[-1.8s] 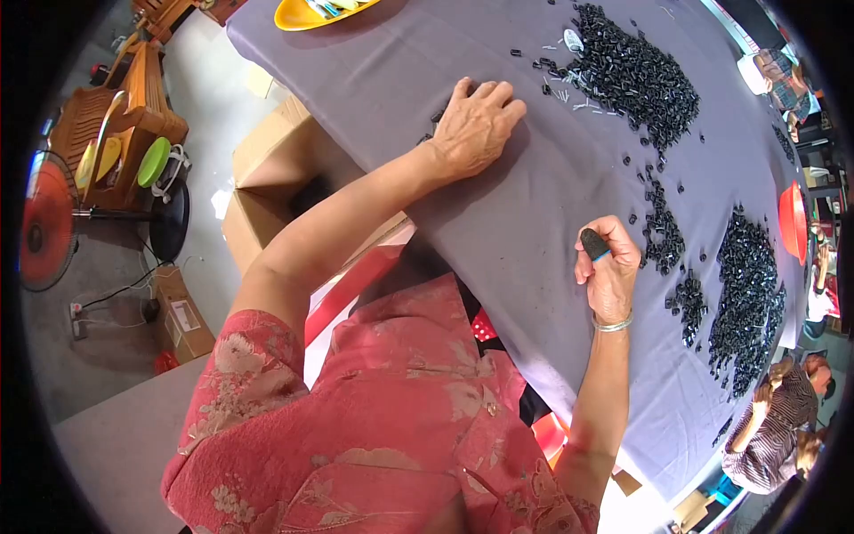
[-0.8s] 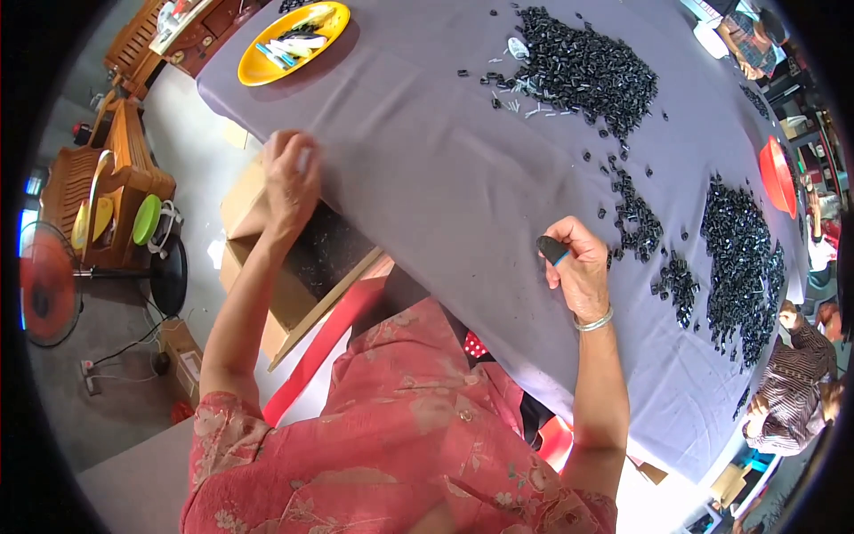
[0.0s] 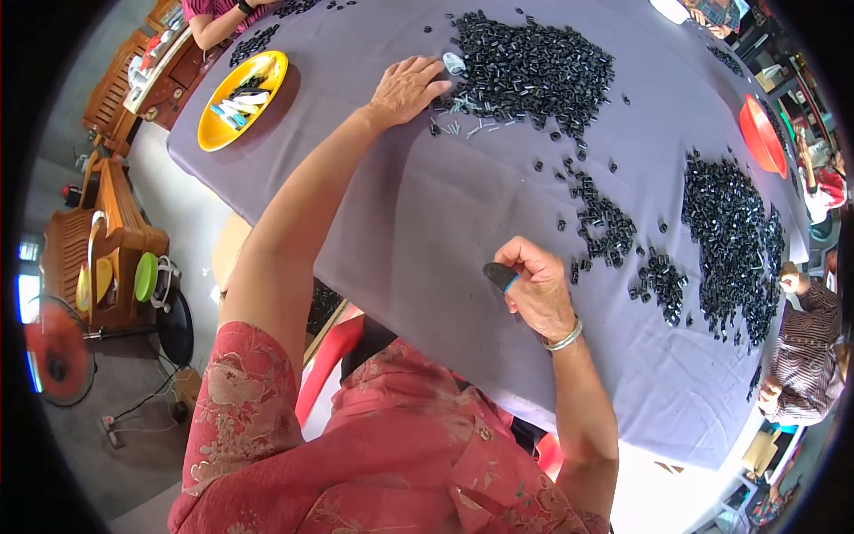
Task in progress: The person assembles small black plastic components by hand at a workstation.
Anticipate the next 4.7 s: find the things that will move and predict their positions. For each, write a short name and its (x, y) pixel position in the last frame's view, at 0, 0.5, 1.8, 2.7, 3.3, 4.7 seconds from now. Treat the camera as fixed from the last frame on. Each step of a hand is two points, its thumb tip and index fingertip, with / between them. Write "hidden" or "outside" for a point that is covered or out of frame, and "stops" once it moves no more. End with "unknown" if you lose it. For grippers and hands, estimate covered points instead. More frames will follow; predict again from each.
small batch of black plastic parts and grey pins: (456, 115) (456, 117) (528, 144) (509, 184) (528, 187) (499, 222)
left hand: (438, 93)/(444, 73) (451, 97)/(452, 71) (535, 159)/(535, 124) (480, 138)/(467, 98) (521, 201)/(538, 163) (478, 264)/(478, 192)
right hand: (488, 270)/(500, 272) (487, 269)/(499, 271) (494, 269)/(494, 266) (483, 263)/(492, 267) (487, 268)/(495, 270) (553, 240)/(545, 219)

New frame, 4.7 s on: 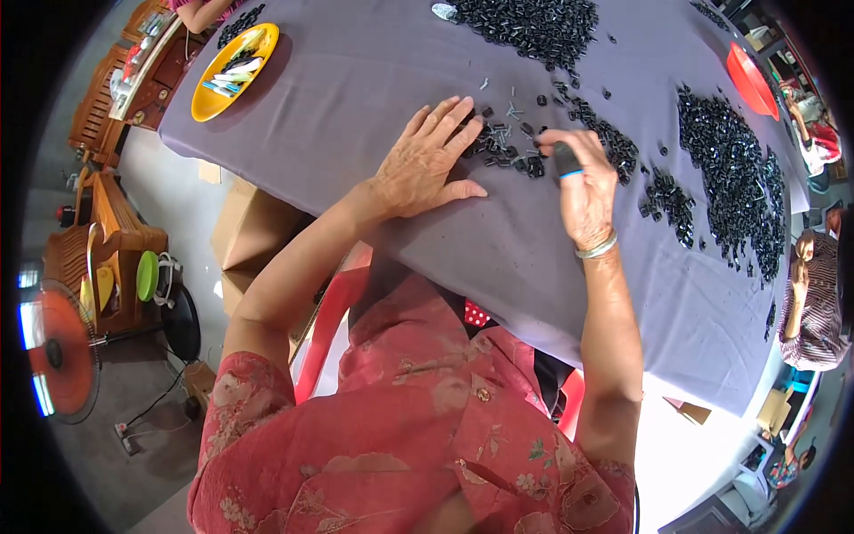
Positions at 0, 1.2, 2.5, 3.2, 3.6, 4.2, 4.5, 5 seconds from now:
small batch of black plastic parts and grey pins: (502, 142) (483, 131) stops
left hand: (484, 192)/(477, 122) (451, 170)/(455, 147) (487, 198)/(485, 184) (487, 199)/(485, 191) (487, 198)/(487, 192) (486, 200)/(486, 193) (485, 201)/(486, 180) (492, 217)/(495, 193)
right hand: (558, 151)/(547, 136) (566, 160)/(549, 142) (538, 196)/(534, 185) (596, 143)/(595, 138) (591, 165)/(573, 148) (581, 180)/(568, 160) (572, 172)/(567, 157) (502, 200)/(505, 174)

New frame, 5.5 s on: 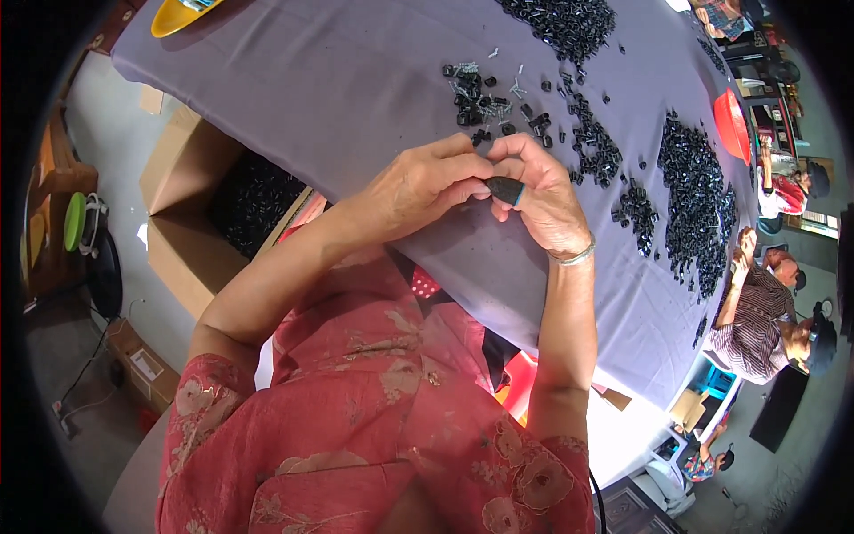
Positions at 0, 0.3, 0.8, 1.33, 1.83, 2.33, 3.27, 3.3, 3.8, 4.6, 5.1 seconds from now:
small black plastic component: (486, 183) (479, 153) (481, 150) (491, 161) (490, 167) (485, 171) (466, 134) (465, 134) (476, 151) (492, 170) (491, 172)
left hand: (476, 190)/(487, 176) (473, 161)/(478, 154) (475, 149)/(486, 152) (484, 165)/(494, 160) (484, 173)/(492, 166) (479, 175)/(488, 167) (461, 146)/(470, 135) (458, 142)/(467, 131) (469, 162)/(477, 149) (485, 178)/(486, 170) (483, 182)/(483, 173)
right hand: (493, 181)/(492, 153) (543, 147)/(543, 137) (558, 143)/(541, 126) (511, 167)/(508, 156) (516, 173)/(507, 152) (501, 169)/(501, 156) (590, 146)/(586, 137) (589, 147)/(585, 138) (534, 184)/(521, 165) (524, 179)/(518, 151) (521, 179)/(509, 154)

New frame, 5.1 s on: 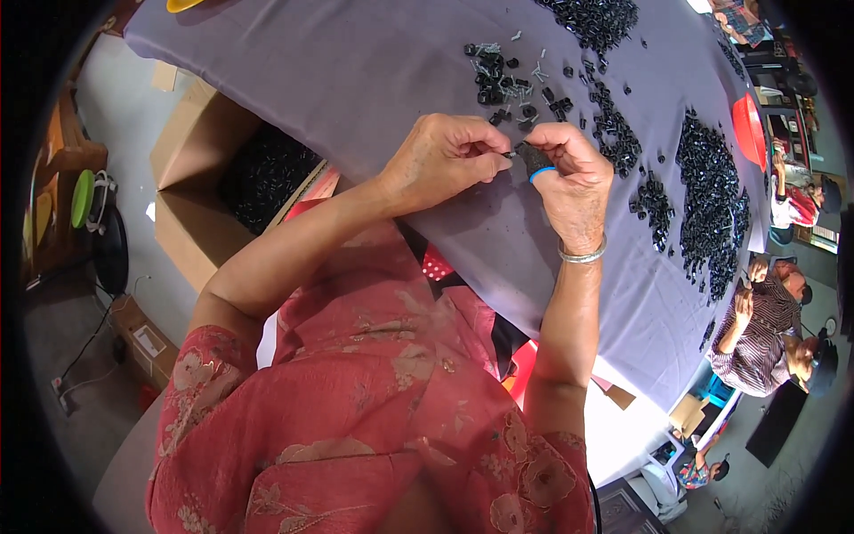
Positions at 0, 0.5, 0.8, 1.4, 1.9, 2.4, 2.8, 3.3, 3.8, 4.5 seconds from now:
small black plastic component: (510, 154) (506, 146) (507, 143) (499, 142) (495, 155) (482, 150) (483, 159) (446, 94) (444, 89) hidden
left hand: (502, 163)/(502, 154) (503, 155)/(505, 150) (502, 155)/(506, 140) (488, 152)/(501, 134) (481, 162)/(494, 150) (477, 165)/(499, 132) (472, 166)/(507, 131) (450, 101)/(456, 84) (451, 98)/(454, 75) (437, 73)/(453, 69)
right hand: (540, 163)/(530, 136) (532, 158)/(522, 135) (529, 155)/(517, 136) (523, 158)/(512, 144) (509, 160)/(504, 154) (505, 161)/(499, 154) (507, 178)/(487, 157) (588, 145)/(566, 157) (692, 185)/(657, 197) (549, 139)/(545, 131)

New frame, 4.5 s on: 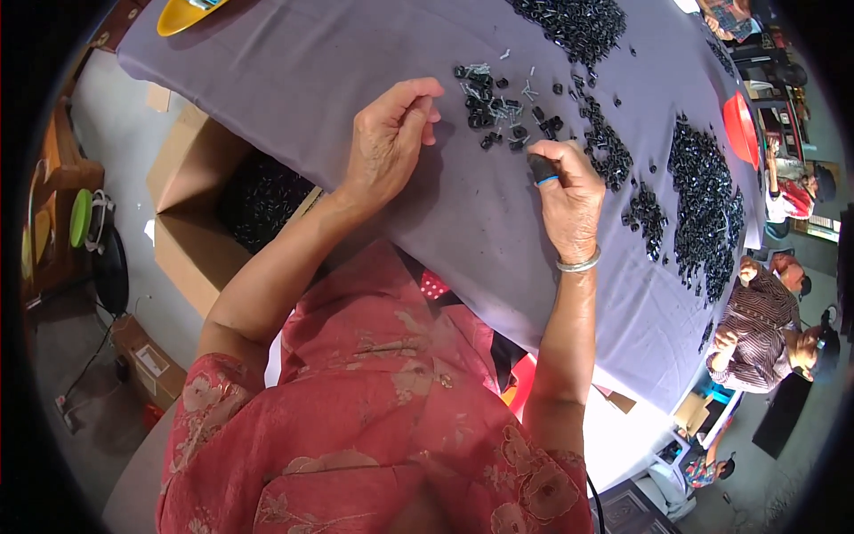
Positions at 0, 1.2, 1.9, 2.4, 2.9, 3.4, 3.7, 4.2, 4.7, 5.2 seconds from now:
small black plastic component: hidden (487, 157) (479, 142) (481, 146) (482, 141) (481, 143) (480, 142) (478, 149) stops
left hand: (427, 98)/(443, 92) (478, 173)/(487, 150) (475, 149)/(480, 135) (477, 154)/(481, 139) (477, 153)/(479, 137) (476, 154)/(478, 143) (474, 152)/(475, 141) (468, 158)/(468, 146) (466, 157)/(467, 150) (465, 161)/(468, 154)
right hand: (540, 158)/(536, 150) (503, 168)/(491, 152) (526, 135)/(518, 117) (521, 135)/(514, 120) (496, 140)/(493, 133) (498, 140)/(498, 130) (497, 142)/(496, 132) (499, 158)/(494, 146) (501, 159)/(494, 143) (491, 161)/(487, 146)

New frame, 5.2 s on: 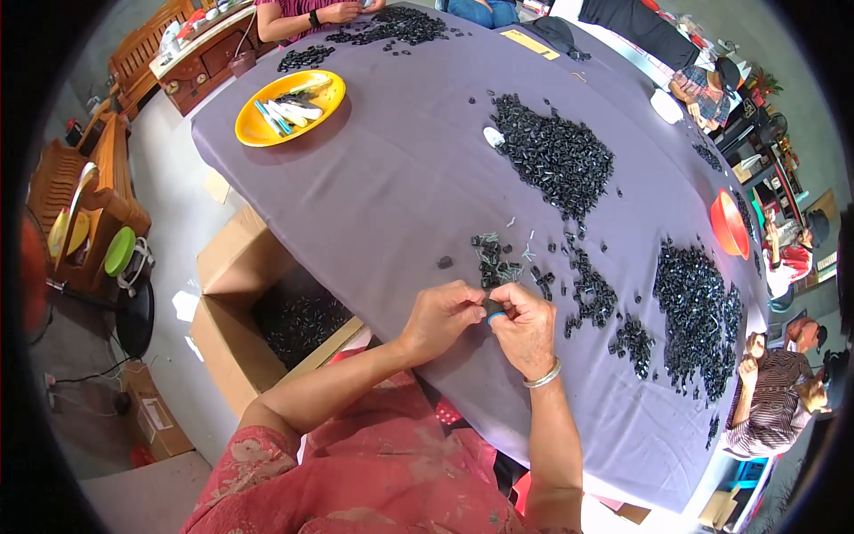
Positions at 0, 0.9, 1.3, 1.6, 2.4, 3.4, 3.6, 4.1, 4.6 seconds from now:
small black plastic component: (486, 300) (482, 302) (486, 302) (489, 306) (490, 305) (494, 306) (497, 309) (503, 317) (504, 317)
small black plastic cap: hidden hidden hidden hidden (561, 334) (560, 338) (557, 333) (515, 312) (511, 314)
left hand: (478, 310)/(481, 304) (478, 308)/(484, 300) (483, 309)/(487, 300) (485, 313)/(489, 302) (486, 312)/(491, 301) (489, 312)/(493, 302) (492, 315)/(496, 304) (497, 326)/(500, 315) (497, 327)/(501, 313)
right hand: (498, 310)/(495, 299) (634, 366)/(632, 344) (580, 341)/(571, 317) (570, 348)/(564, 319) (571, 348)/(564, 328) (571, 350)/(564, 335) (568, 344)/(559, 328) (521, 316)/(528, 285) (519, 319)/(524, 289)

